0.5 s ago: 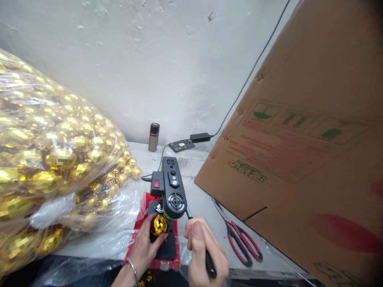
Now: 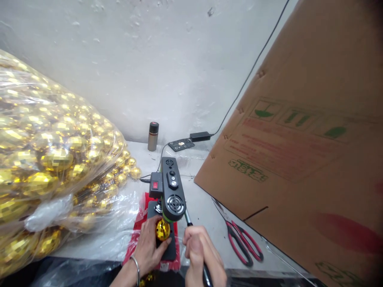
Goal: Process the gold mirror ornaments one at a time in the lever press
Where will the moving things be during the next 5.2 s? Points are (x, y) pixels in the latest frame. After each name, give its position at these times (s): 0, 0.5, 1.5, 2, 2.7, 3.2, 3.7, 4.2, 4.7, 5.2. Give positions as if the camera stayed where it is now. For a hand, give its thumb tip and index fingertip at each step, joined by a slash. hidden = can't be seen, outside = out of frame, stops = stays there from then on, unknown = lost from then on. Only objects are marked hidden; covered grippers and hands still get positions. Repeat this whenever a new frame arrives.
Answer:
press lever with black grip: (197, 250) (191, 251) (190, 250) (190, 250) (199, 243) (196, 246) (193, 249) (199, 242) (200, 245) hidden
gold mirror ball ornament: hidden hidden hidden hidden hidden hidden (117, 216) (151, 226) (159, 228) (162, 229)
left hand: (167, 237)/(161, 221) (167, 237)/(162, 222) (167, 236)/(163, 220) (168, 235)/(163, 219) (164, 249)/(161, 227) unknown
right hand: (196, 235)/(182, 255) (190, 249)/(176, 264) (192, 252)/(176, 261) (191, 254)/(176, 262) (197, 229)/(185, 251) unknown

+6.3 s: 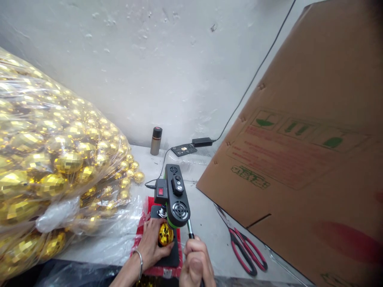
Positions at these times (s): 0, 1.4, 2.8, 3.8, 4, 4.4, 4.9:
press lever with black grip: (196, 255) (201, 253) (203, 250) (199, 257) (196, 258) stops
gold mirror ball ornament: (165, 234) (157, 256) hidden hidden hidden hidden hidden
gold mirror ball ornament: hidden hidden (158, 230) (165, 234) stops
left hand: (169, 243)/(166, 228) (150, 251)/(150, 226) (164, 236)/(158, 220) (170, 243)/(166, 226) stops
right hand: (198, 255)/(182, 267) (199, 237)/(189, 255) (200, 236)/(191, 255) (197, 248)/(183, 265) (195, 253)/(182, 269) (197, 255)/(182, 267) (198, 254)/(181, 266)

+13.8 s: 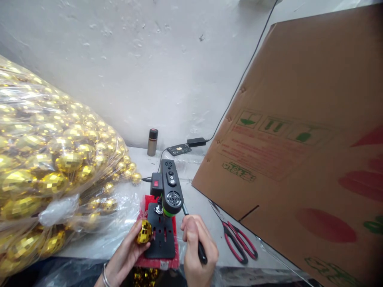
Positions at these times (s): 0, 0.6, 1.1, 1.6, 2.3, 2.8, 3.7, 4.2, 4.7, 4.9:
press lever with black grip: (193, 234) (194, 232) (195, 232) (188, 241) (188, 242) (188, 243) (183, 243) (189, 239) (191, 237) (192, 236)
gold mirror ball ornament: (144, 232) (157, 228) (162, 230) (162, 230) (162, 230) (163, 229) (162, 228) hidden hidden hidden
left hand: (145, 225)/(144, 217) (164, 234)/(157, 218) (167, 236)/(164, 221) (166, 238)/(164, 221) (166, 238)/(164, 221) (165, 237)/(163, 220) (166, 236)/(163, 219) (137, 236)/(137, 220) (125, 183)/(120, 179) (124, 195)/(124, 196)
right hand: (190, 222)/(181, 238) (190, 220)/(184, 238) (190, 222)/(183, 239) (188, 238)/(176, 253) (188, 240)/(177, 254) (190, 240)/(176, 255) (182, 246)/(173, 251) (188, 229)/(178, 242) unknown

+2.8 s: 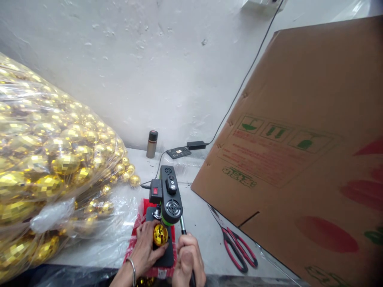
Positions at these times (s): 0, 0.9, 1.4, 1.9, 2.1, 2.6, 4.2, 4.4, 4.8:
press lever with black grip: (187, 252) (182, 252) (190, 249) (191, 246) (192, 246) (195, 240) (192, 244) (191, 246) (188, 249)
gold mirror ball ornament: hidden hidden hidden hidden (120, 207) (147, 233) (160, 235) stops
left hand: (163, 243)/(161, 225) (164, 241)/(161, 224) (134, 241)/(135, 225) (123, 186)/(118, 181) (122, 199)/(121, 199) (146, 224)/(141, 224) (163, 242)/(158, 224) stops
right hand: (190, 249)/(175, 265) (181, 255)/(172, 260) (188, 237)/(178, 251) unknown

